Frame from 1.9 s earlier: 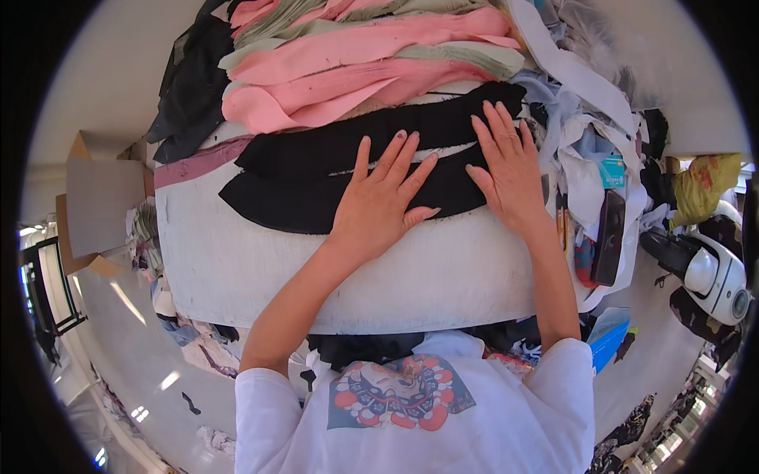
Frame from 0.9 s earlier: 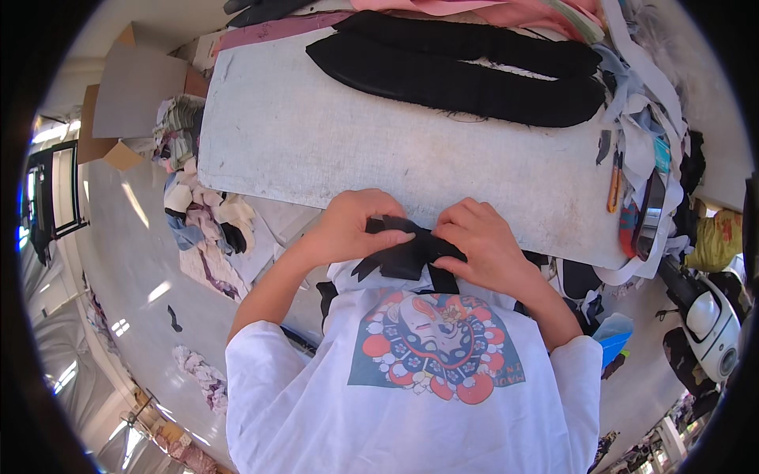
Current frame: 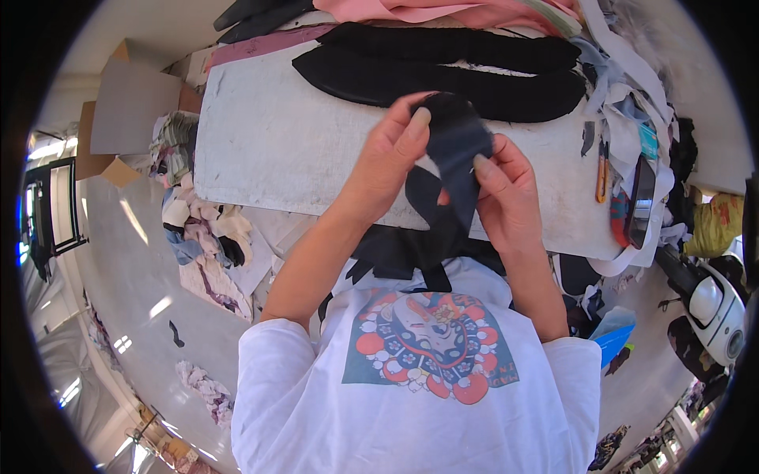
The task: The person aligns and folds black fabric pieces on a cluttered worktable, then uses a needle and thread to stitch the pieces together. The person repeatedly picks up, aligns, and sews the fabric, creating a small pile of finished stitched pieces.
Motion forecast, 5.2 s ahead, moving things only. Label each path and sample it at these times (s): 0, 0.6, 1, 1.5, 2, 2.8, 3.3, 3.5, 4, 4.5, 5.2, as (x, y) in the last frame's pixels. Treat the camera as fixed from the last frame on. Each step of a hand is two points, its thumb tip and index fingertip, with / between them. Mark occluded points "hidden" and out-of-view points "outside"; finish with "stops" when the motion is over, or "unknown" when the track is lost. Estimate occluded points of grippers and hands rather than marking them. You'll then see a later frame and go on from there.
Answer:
sheer black interfacing strip: hidden hidden hidden (413, 188) (589, 210) (524, 118) (457, 114) (419, 93) (414, 84) (426, 84) (477, 77)
sheer black interfacing strip: (457, 148) (493, 229) (460, 202) (459, 207) (432, 199) (445, 203) stops
left hand: (418, 105)/(446, 99) (403, 224)/(402, 214) (399, 177)/(390, 181) (396, 174)/(375, 181) (362, 179)/(333, 180) (513, 157)/(517, 141) (350, 93)/(353, 95) (320, 78)/(320, 85) (318, 71)/(303, 77) (351, 71)/(347, 45) (475, 114)/(480, 73)
right hand: (472, 166)/(466, 145) (620, 191)/(608, 174) (492, 180)/(497, 154) (420, 154)/(421, 154) (655, 195)/(645, 190) (530, 132)/(522, 125) (556, 159)/(546, 124) (517, 132)/(509, 105) (509, 108)/(506, 82) (501, 106)/(499, 75) (563, 110)/(561, 77)

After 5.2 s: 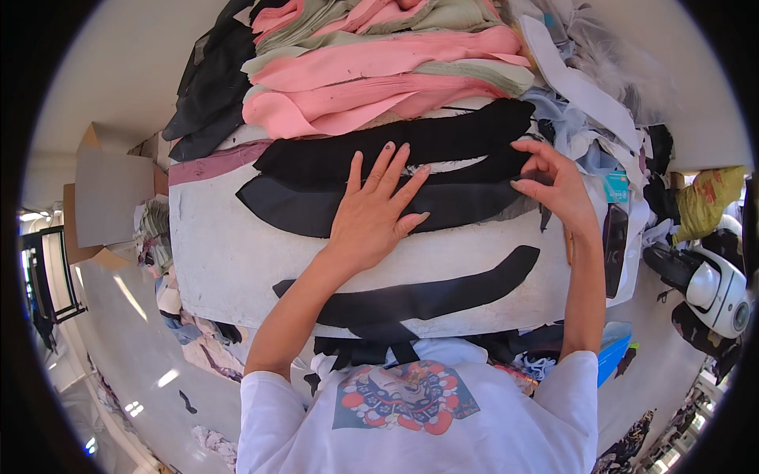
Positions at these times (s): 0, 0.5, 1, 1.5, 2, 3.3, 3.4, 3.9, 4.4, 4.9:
sheer black interfacing strip: (409, 206) (414, 204) (361, 210) (361, 210) (361, 210) (361, 210) (361, 210) hidden hidden hidden
curved black fabric piece: (409, 139) (409, 139) (409, 139) (406, 142) (395, 149) (384, 221) (376, 209) (382, 208) (392, 205) (399, 203)
left hand: (422, 216)/(424, 168) (422, 229)/(423, 173) (433, 231)/(429, 171) (328, 237)/(323, 233) (251, 181)/(262, 181) (261, 205)/(263, 206) (256, 193)/(256, 196) (292, 187)/(280, 160) (356, 197)/(349, 154) (387, 206)/(385, 157)
right hand: (517, 187)/(513, 146) (510, 161)/(516, 121) (484, 167)/(494, 124) (299, 155)/(302, 145) (309, 133)/(310, 130) (474, 239)/(478, 220) (463, 225)/(468, 206) (456, 205)/(458, 183) (456, 194)/(459, 166) (468, 186)/(473, 158)

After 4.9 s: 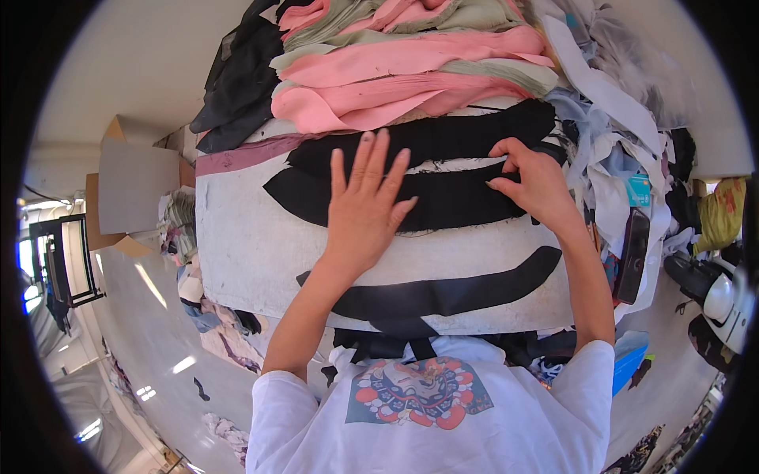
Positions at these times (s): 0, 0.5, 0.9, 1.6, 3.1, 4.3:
sheer black interfacing strip: (434, 297) (434, 297) (434, 297) (434, 297) (410, 290) (424, 251)
curved black fabric piece: (425, 200) (438, 200) (432, 202) (411, 191) stops
left hand: (414, 202)/(412, 154) (482, 220)/(482, 163) (481, 220)/(483, 166) (470, 214)/(472, 161) (336, 289)/(329, 294) (300, 218)/(319, 212)
right hand: (494, 185)/(499, 157) (550, 180)/(553, 152) (547, 163)/(561, 130) (535, 164)/(540, 129) (370, 264)/(366, 262) (521, 281)/(512, 262)

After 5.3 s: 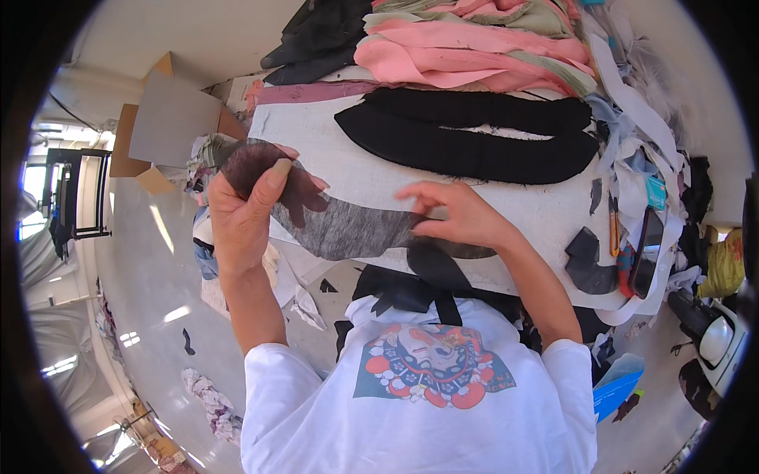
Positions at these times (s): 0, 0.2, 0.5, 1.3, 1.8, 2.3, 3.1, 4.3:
sheer black interfacing strip: (356, 229) (395, 208) (451, 175) (464, 155) (466, 160) (476, 159) (486, 162) (438, 153)
left hand: (275, 163)/(290, 156) (300, 146)/(309, 147) (350, 131)/(352, 135) (369, 118)/(362, 96) (404, 154)/(391, 104) (477, 178)/(484, 129) (470, 186)/(478, 137) (359, 143)/(357, 137)
right hand: (424, 238)/(411, 205) (500, 239)/(501, 230) (554, 202)/(559, 196) (546, 169)/(551, 153) (549, 178)/(549, 145) (546, 178)/(548, 141) (577, 152)/(591, 124) (401, 98)/(402, 96)

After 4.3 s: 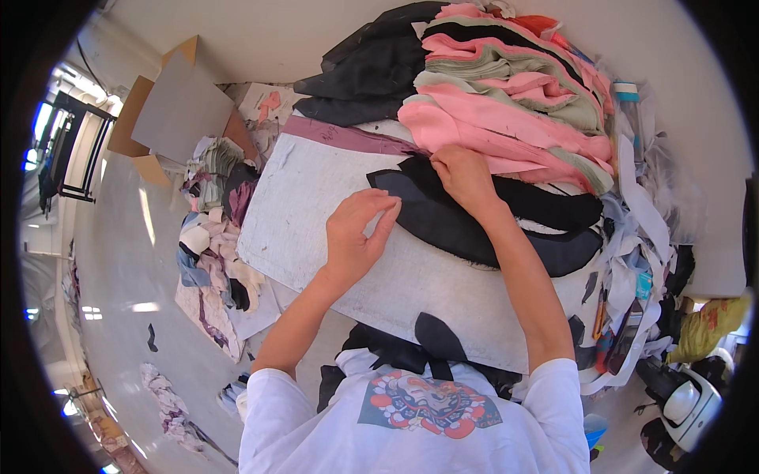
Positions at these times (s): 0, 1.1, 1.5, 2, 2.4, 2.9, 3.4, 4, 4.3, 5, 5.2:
sheer black interfacing strip: (578, 338) (578, 338) (578, 338) (578, 338) (578, 338) (578, 338) (578, 338) (578, 338) (573, 345) (578, 324) (566, 309)
curved black fabric piece: (504, 193) (490, 249) (477, 242) (486, 241) (493, 240) (519, 244) (519, 245) (531, 266) stops
left hand: (393, 209)/(392, 202) (396, 181)/(392, 184) (383, 179)/(377, 184) (436, 207)/(435, 174) (446, 210)/(451, 169) (515, 265)/(531, 225) (512, 273)/(527, 228) (514, 270)/(528, 222) (519, 257)/(528, 231) (551, 291)/(563, 275) (544, 254)/(552, 254)
right hand: (435, 163)/(435, 161) (570, 280)/(574, 258) (541, 267)/(546, 249) (541, 257)/(546, 234) (535, 250)/(544, 226) (582, 259)/(588, 236) (580, 237)/(598, 216) (584, 281)/(590, 263) (575, 325)/(581, 313) (594, 297)/(589, 287) (565, 304)/(569, 263)

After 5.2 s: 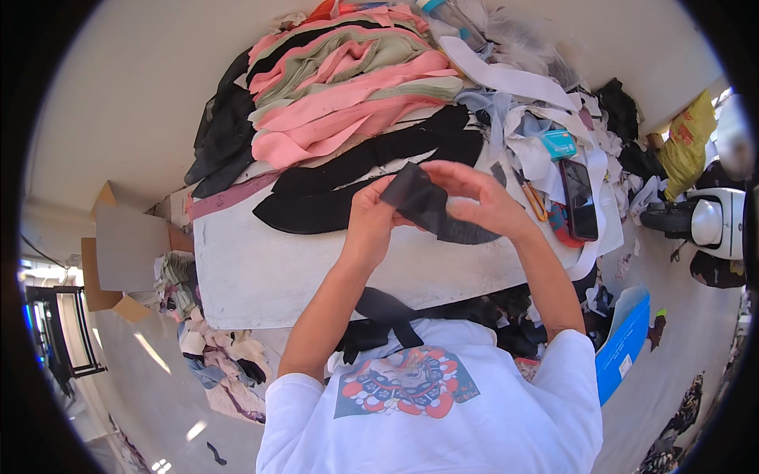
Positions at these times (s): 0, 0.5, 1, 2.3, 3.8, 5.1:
sheer black interfacing strip: (433, 211) (372, 209) (357, 207) (431, 254) (351, 211) (378, 204)
left hand: (400, 181)/(415, 176) (319, 190)/(333, 189) (340, 210)/(343, 199) (409, 280)/(407, 268) (273, 215)/(269, 226) (400, 212)/(399, 173)
right hand: (444, 208)/(428, 172) (462, 228)/(466, 214) (393, 225)/(389, 170) (421, 266)/(411, 238) (422, 187)/(417, 168) (436, 186)/(431, 164)

